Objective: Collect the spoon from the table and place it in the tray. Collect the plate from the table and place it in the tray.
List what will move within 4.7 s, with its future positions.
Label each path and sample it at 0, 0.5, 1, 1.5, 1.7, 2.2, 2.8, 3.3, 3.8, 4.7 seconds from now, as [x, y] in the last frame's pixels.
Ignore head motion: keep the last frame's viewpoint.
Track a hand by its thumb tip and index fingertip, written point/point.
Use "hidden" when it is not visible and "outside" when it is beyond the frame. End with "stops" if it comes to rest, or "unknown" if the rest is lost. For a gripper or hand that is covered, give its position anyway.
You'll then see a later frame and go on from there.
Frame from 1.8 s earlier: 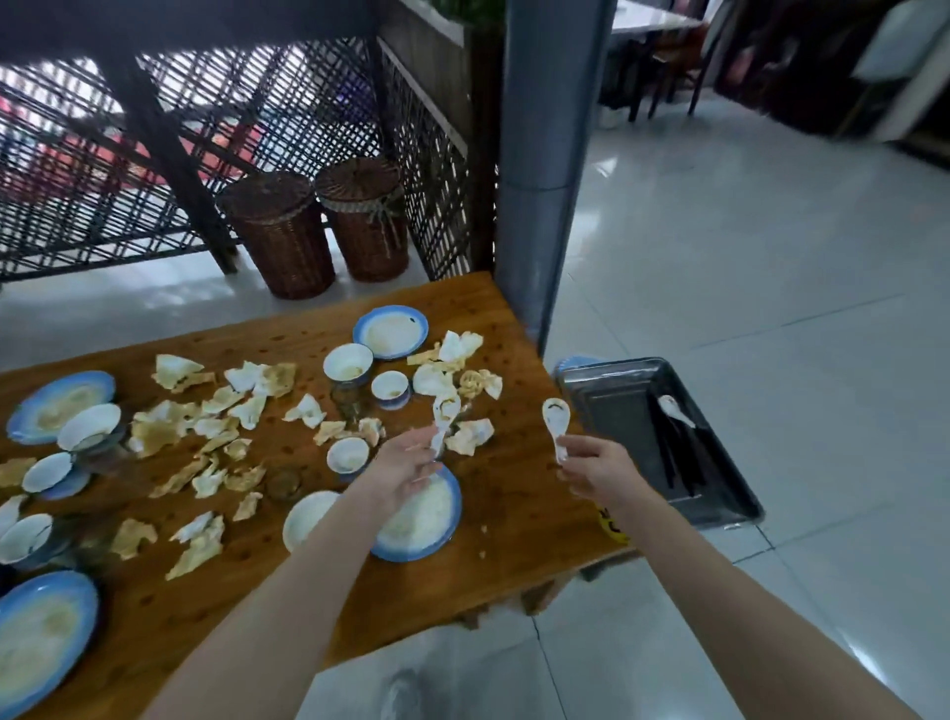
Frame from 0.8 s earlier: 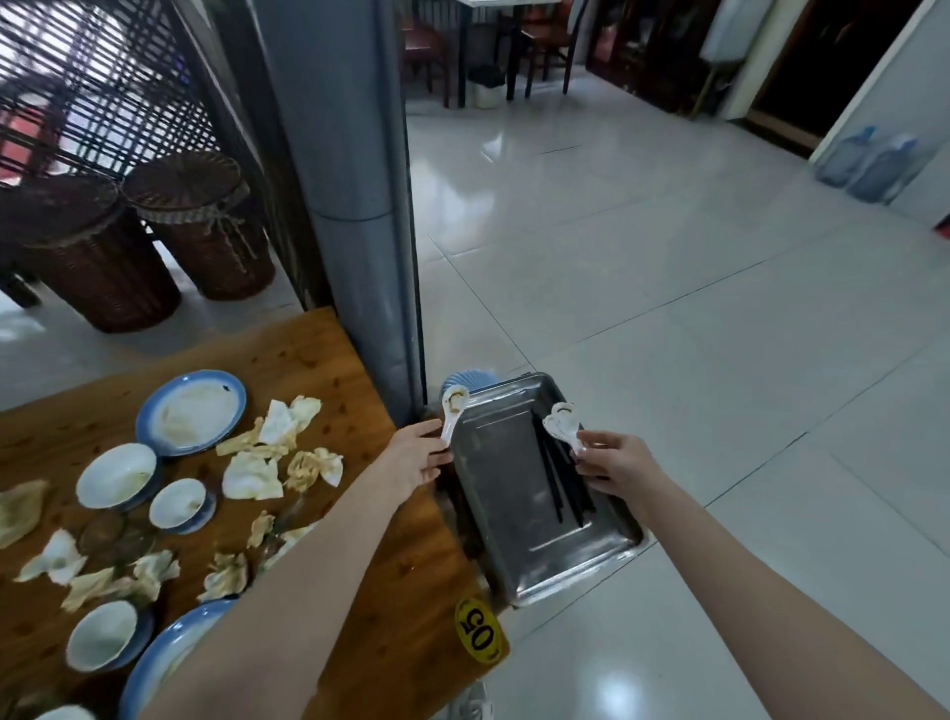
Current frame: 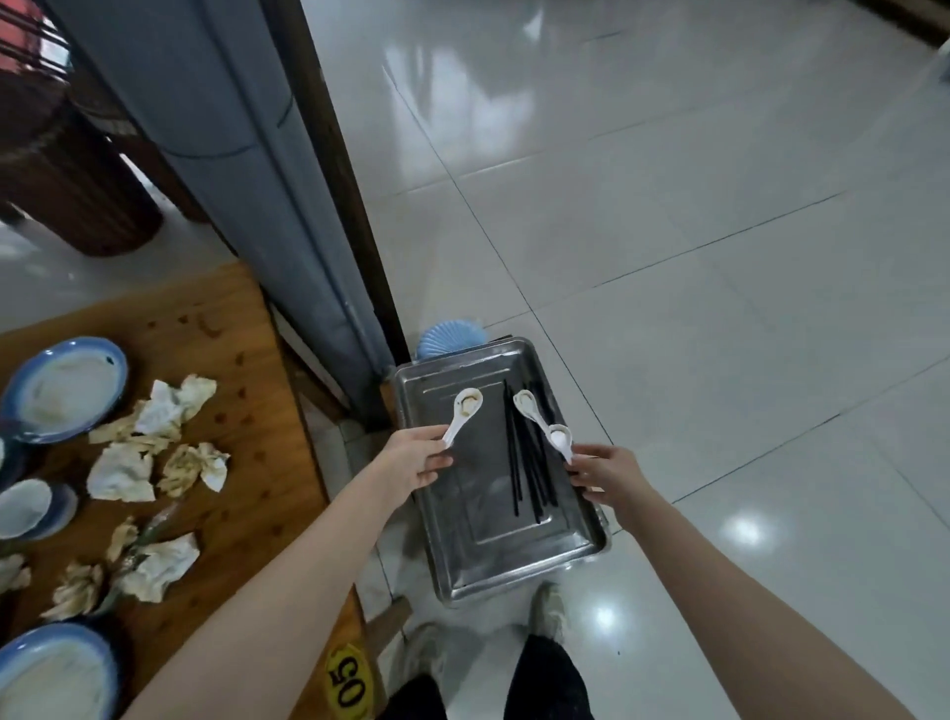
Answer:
white ceramic soup spoon: [463, 411] [516, 452] [525, 460] [556, 463] stops
bunch of black chopsticks: [527, 457] [527, 457] [527, 457] [527, 457] [527, 457] [525, 446] [533, 442] [545, 439] stops
left hand: [446, 448]/[454, 434] [508, 481]/[510, 472] [520, 488]/[521, 479] [556, 490]/[557, 485] [539, 491]/[540, 485] [510, 471]/[507, 458] [527, 460]/[522, 446] [537, 457]/[533, 444] [519, 452]/[517, 441] [310, 487]/[314, 455]
right hand: [570, 466]/[569, 453] [575, 467]/[573, 463] [582, 482]/[577, 474] [601, 496]/[596, 484] [599, 496]/[595, 484] [589, 475]/[584, 465] [597, 461]/[591, 454] [603, 462]/[597, 456] [604, 455]/[598, 449] [466, 412]/[461, 390]

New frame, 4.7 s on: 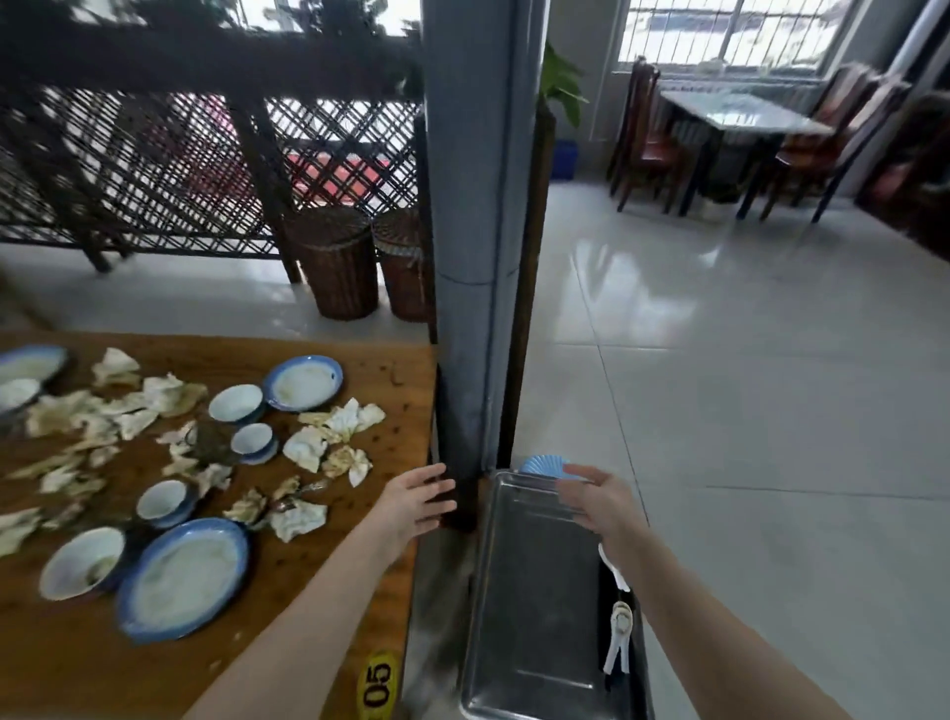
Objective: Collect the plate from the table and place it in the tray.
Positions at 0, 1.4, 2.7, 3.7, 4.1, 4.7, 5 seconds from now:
blue-rimmed plate with ring stain: [184, 578] [184, 578] [118, 560] outside outside outside outside
left hand: [436, 489]/[445, 473] [95, 633]/[114, 612] [53, 614]/[47, 584] outside outside outside outside
right hand: [559, 488]/[560, 473] [244, 556]/[251, 538] [173, 544]/[193, 509] outside outside outside outside

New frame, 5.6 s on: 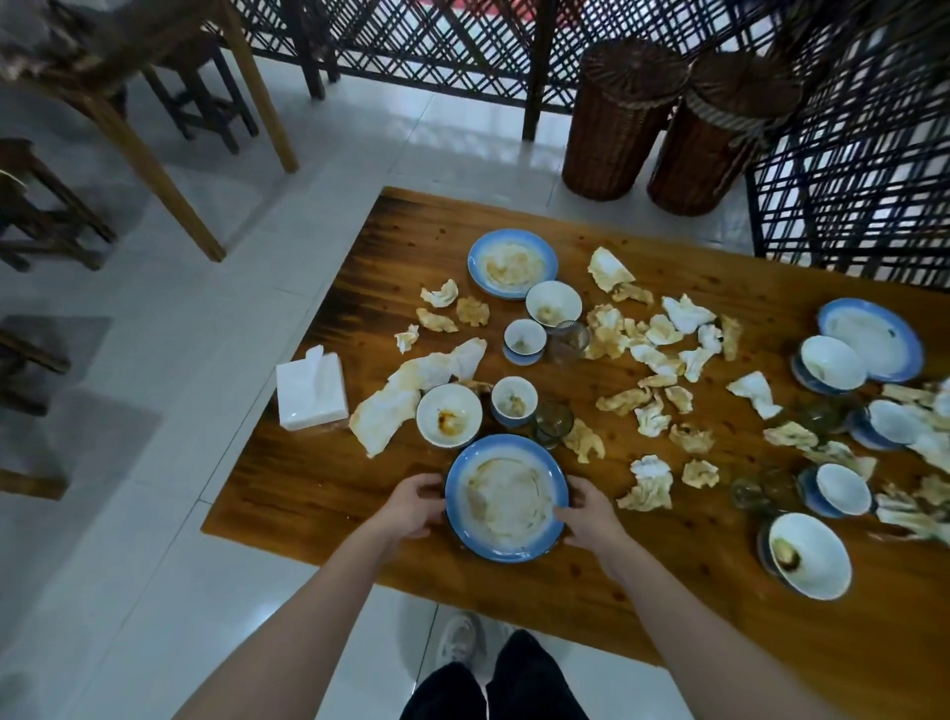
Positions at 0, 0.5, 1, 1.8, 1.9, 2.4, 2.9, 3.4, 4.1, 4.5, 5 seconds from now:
blue-rimmed plate with ring stain: [506, 497] [512, 505] [629, 532] outside outside outside outside outside outside outside outside
blue-rimmed dirty plate: hidden hidden [601, 593] outside outside outside hidden hidden hidden hidden hidden
left hand: [449, 498]/[440, 476] [458, 496]/[448, 472] [571, 504]/[563, 470] outside outside outside outside outside outside outside outside
right hand: [552, 508]/[566, 477] [563, 521]/[569, 501] [690, 570]/[699, 556] outside outside outside outside outside outside outside outside

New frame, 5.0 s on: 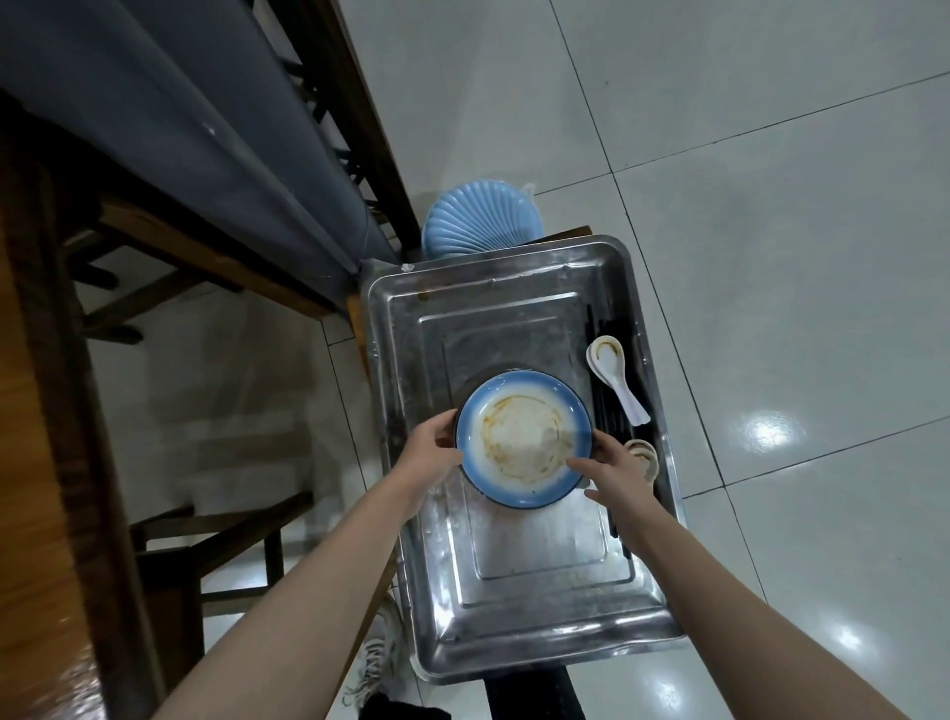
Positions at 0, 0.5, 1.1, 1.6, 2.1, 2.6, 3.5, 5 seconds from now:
left hand: [473, 462]/[472, 417] [443, 476]/[434, 422] outside/[45, 548] unknown
right hand: [565, 460]/[576, 432] [557, 463]/[579, 424] [375, 608]/[401, 503] unknown

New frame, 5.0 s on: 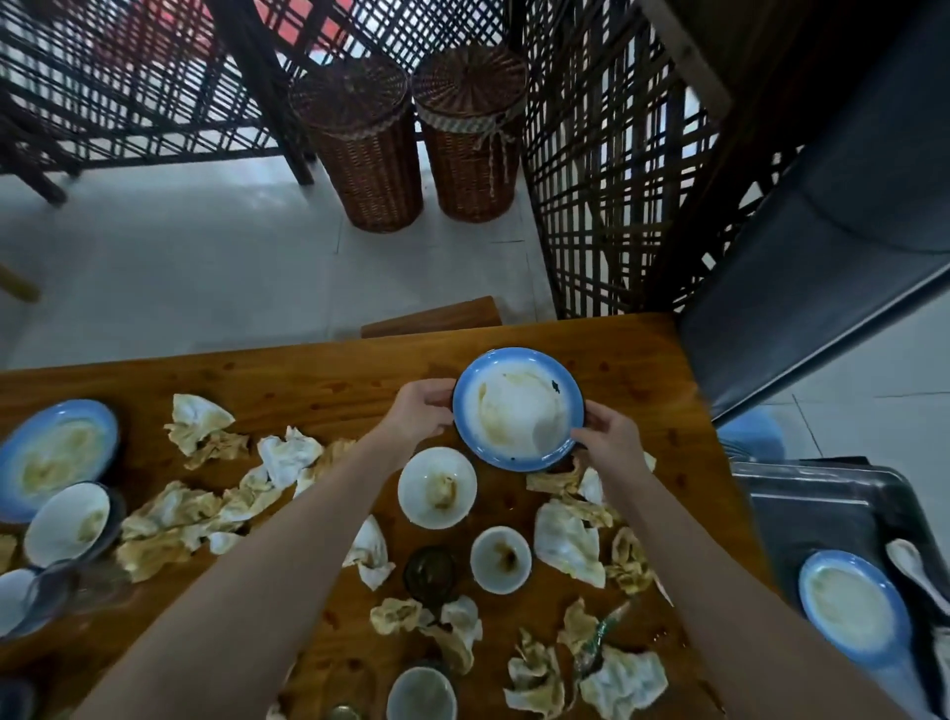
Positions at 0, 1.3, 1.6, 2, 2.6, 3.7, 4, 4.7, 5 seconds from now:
blue-rimmed plate with dark chip: [517, 408] outside outside outside outside [62, 454] [58, 456] outside [19, 505]
blue-rimmed dirty plate: [55, 457] [55, 457] [55, 457] [55, 457] hidden hidden hidden outside [3, 590]
left hand: [454, 420]/[462, 390] outside outside outside outside outside outside outside outside
right hand: [562, 430]/[568, 400] outside outside outside outside/[13, 454] [95, 459]/[129, 426] [98, 466]/[125, 428] [26, 470]/[48, 418] [51, 539]/[95, 477]

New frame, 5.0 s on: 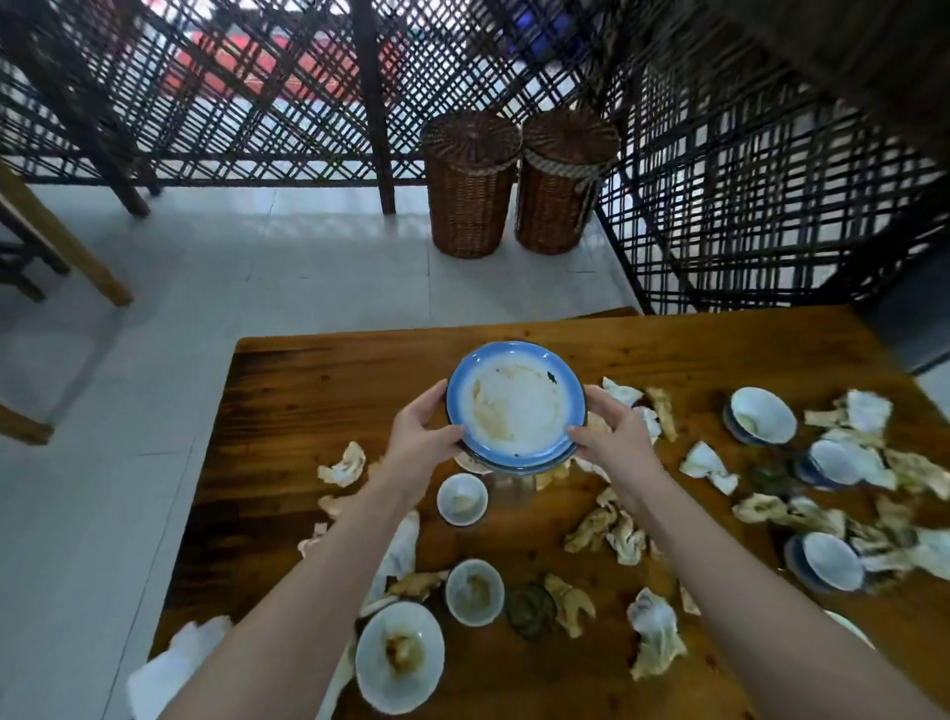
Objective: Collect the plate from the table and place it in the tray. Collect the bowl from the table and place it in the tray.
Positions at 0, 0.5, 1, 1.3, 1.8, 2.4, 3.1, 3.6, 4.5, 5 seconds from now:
blue-rimmed plate with dark chip: [515, 405] [830, 549] outside outside outside outside outside outside outside outside
blue-rimmed dirty plate: [515, 471] [806, 629] outside outside hidden hidden hidden hidden hidden hidden
left hand: [470, 430]/[447, 381] [765, 562]/[735, 483] outside outside outside outside outside outside outside outside
right hand: [565, 426]/[578, 383] [901, 606]/[926, 551] outside outside outside outside outside outside outside outside

